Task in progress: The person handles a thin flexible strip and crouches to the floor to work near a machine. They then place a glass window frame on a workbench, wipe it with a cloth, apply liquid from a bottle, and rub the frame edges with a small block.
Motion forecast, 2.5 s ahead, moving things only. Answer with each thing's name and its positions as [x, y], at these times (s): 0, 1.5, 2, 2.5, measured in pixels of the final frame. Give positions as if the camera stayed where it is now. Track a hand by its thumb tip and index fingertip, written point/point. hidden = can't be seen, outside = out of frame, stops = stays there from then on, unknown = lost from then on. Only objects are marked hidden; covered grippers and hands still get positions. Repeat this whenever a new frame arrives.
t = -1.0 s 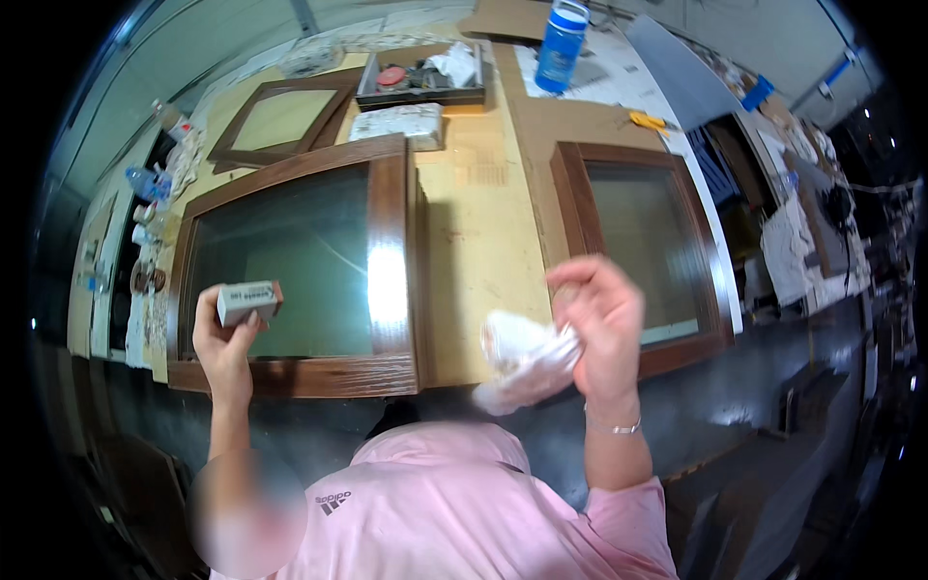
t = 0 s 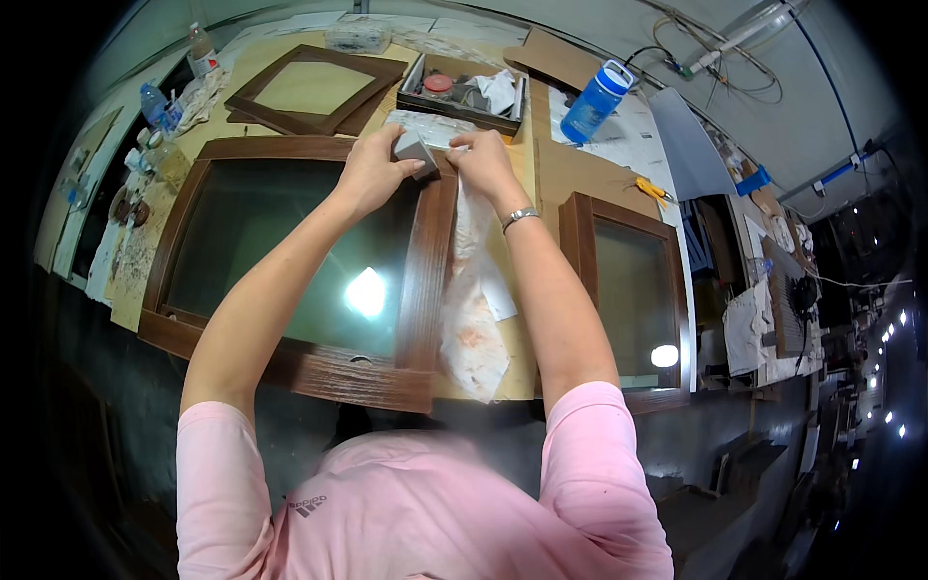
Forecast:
small grey block: [416, 152] [136, 314] [143, 293] [143, 293]
stained white cloth: [471, 297] [439, 236] [329, 253] [125, 267]
left hand: [415, 164]/[402, 147] [130, 318]/[130, 320] [139, 264]/[137, 260] [107, 257]/[109, 239]
right hand: [451, 151]/[455, 149] [445, 269]/[422, 249] [309, 168]/[333, 141] [214, 142]/[228, 124]

